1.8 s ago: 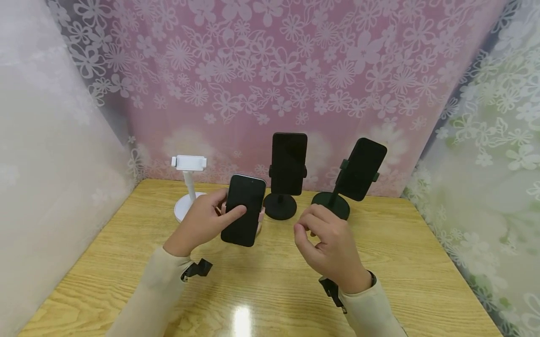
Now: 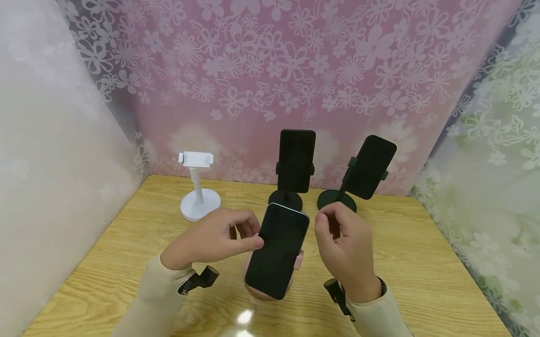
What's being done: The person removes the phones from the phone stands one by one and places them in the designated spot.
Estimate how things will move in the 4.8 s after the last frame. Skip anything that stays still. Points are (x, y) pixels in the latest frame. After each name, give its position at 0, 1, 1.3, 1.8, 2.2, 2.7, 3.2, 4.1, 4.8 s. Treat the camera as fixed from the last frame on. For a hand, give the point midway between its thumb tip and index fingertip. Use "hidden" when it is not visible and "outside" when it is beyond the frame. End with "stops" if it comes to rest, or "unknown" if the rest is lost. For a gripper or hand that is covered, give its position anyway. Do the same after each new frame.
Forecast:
left hand: (266, 241) (265, 245) (263, 249) (267, 258) (273, 255) (278, 256) (273, 253) (268, 255) (268, 255)
right hand: (323, 217) (287, 255) (287, 256) (297, 258) (289, 245) (294, 249) (292, 249) (296, 253) (291, 250)

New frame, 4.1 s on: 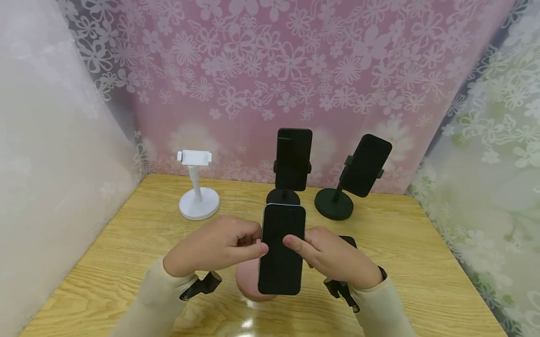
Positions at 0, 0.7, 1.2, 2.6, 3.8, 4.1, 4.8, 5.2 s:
right hand: (293, 249) (288, 246) (296, 247) (263, 214) (272, 219) stops

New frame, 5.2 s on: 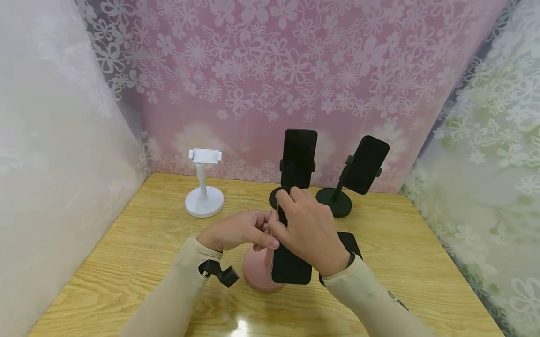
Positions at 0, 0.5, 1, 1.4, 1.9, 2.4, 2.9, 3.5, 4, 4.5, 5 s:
phone with pale blue edges: (293, 246) (292, 246) (295, 245) (295, 246) (295, 250) (296, 247) (297, 249) (292, 256) (315, 281) (368, 276) (390, 270)
left hand: (283, 240) (281, 241) (282, 242) (282, 241) (283, 243) (285, 243) (286, 239) (292, 234) stops
right hand: (285, 209) (285, 209) (287, 211) (288, 213) (287, 217) (287, 216) (289, 214) (291, 226) (323, 254) (373, 251) (386, 248)

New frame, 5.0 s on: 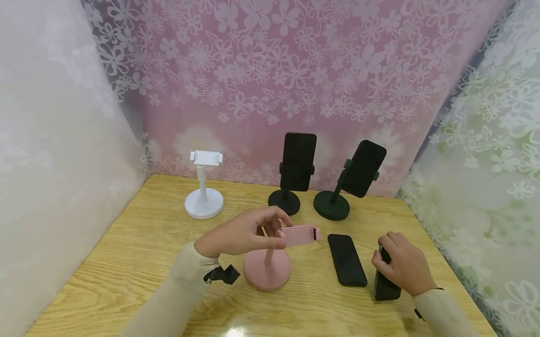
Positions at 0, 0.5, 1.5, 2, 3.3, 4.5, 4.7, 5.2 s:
pink phone stand: (269, 257) (270, 256) (272, 254) (272, 253) (291, 237) (295, 241) (293, 241) (270, 225)
phone with pale blue edges: (387, 271) (386, 265) (379, 263) (378, 265) (380, 257) stops
left hand: (294, 235) (294, 234) (294, 234) (294, 234) (295, 235) (290, 242) (288, 238) (269, 200)
right hand: (384, 249) (376, 237) (361, 241) (358, 238) (325, 227) (330, 222) (331, 221) (334, 218)

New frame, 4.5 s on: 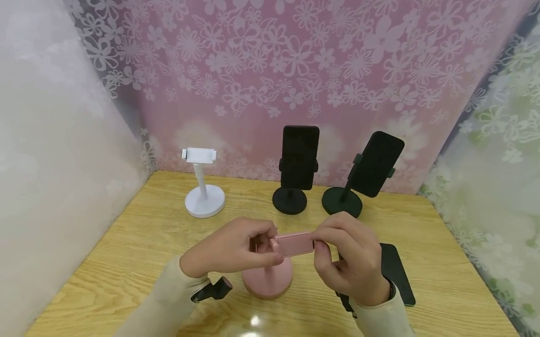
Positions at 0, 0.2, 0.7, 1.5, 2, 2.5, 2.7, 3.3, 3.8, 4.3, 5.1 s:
pink phone stand: (269, 267) (267, 267) (254, 237) (241, 187) (239, 182) stops
large black phone: (300, 157) (300, 157) (300, 157) (300, 157) (300, 157) (300, 157) (300, 157) (300, 157) (300, 157) (297, 162) (275, 191)
left hand: (282, 254) (280, 249) (262, 204) (251, 165) (255, 186) (259, 209) (261, 215) (262, 221) (264, 225) (265, 225) (262, 217)
right hand: (322, 238) (322, 237) (326, 235) (311, 227) (311, 223) (305, 223) (304, 220) (318, 191) (315, 188) (306, 192) (292, 199)

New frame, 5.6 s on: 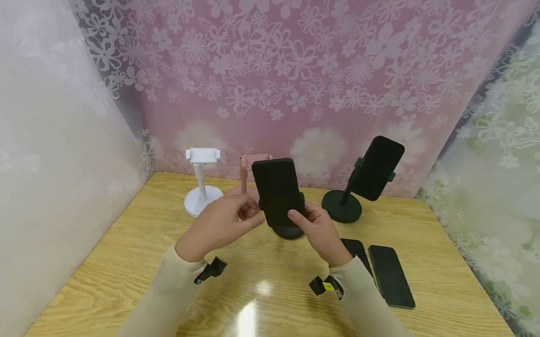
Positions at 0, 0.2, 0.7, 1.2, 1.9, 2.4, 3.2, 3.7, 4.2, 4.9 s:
black phone stand: (289, 230) (287, 237) (280, 249) (272, 258) (271, 289) (274, 274) (275, 276) (270, 275) (261, 277) (245, 279)
large black phone: (279, 192) (276, 196) (278, 202) (286, 213) (286, 243) (288, 232) (297, 235) (291, 234) (283, 234) (269, 238)
left hand: (266, 218) (266, 218) (269, 216) (270, 228) (264, 252) (267, 246) (272, 247) (269, 248) (266, 248) (267, 253)
right hand: (293, 206) (289, 211) (287, 220) (297, 220) (297, 252) (312, 247) (320, 248) (314, 248) (299, 238) (281, 202)

